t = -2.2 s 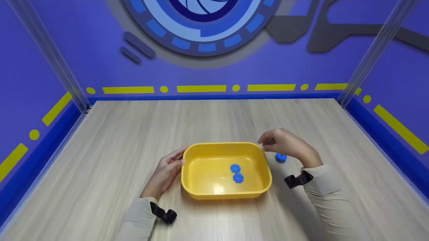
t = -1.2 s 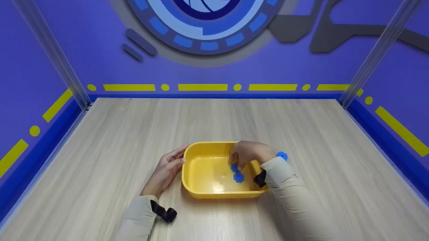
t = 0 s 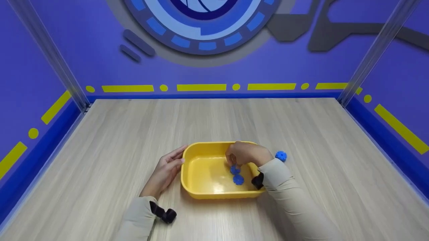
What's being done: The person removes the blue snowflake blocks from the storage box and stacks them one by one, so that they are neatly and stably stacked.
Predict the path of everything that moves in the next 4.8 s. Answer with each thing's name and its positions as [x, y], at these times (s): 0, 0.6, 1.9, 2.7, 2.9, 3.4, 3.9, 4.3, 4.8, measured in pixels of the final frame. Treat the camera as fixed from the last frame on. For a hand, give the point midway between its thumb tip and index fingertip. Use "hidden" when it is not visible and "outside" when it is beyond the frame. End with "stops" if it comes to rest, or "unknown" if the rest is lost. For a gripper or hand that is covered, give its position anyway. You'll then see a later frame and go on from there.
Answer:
blue snowflake block: [235, 170] [239, 161] [265, 148] [277, 151] [278, 153] [281, 153] stops
right hand: [238, 169] [241, 161] [269, 148] [282, 152] [283, 152] [287, 152] [288, 154] [288, 153] [287, 150]

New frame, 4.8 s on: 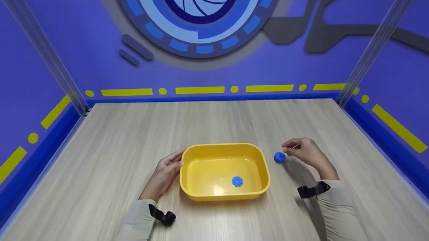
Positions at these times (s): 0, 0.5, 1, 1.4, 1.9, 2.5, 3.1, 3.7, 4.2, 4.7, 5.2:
blue snowflake block: [237, 181] [237, 181] [237, 181] [237, 181] [238, 182] [234, 178] [232, 174] [230, 170] [238, 157] [252, 148] [266, 145]
right hand: [286, 151] [270, 151] [249, 161] [241, 172] [237, 180] [236, 179] [234, 177] [234, 169] [240, 157] [256, 148] [270, 145]

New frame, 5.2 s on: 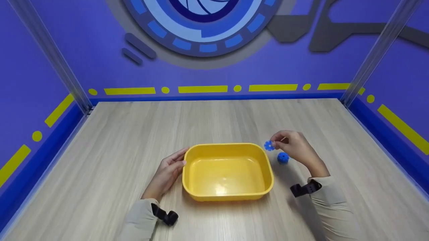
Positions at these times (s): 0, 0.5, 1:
blue snowflake block: [269, 145] [280, 150] [283, 154]
right hand: [274, 145] [285, 150] [289, 153]

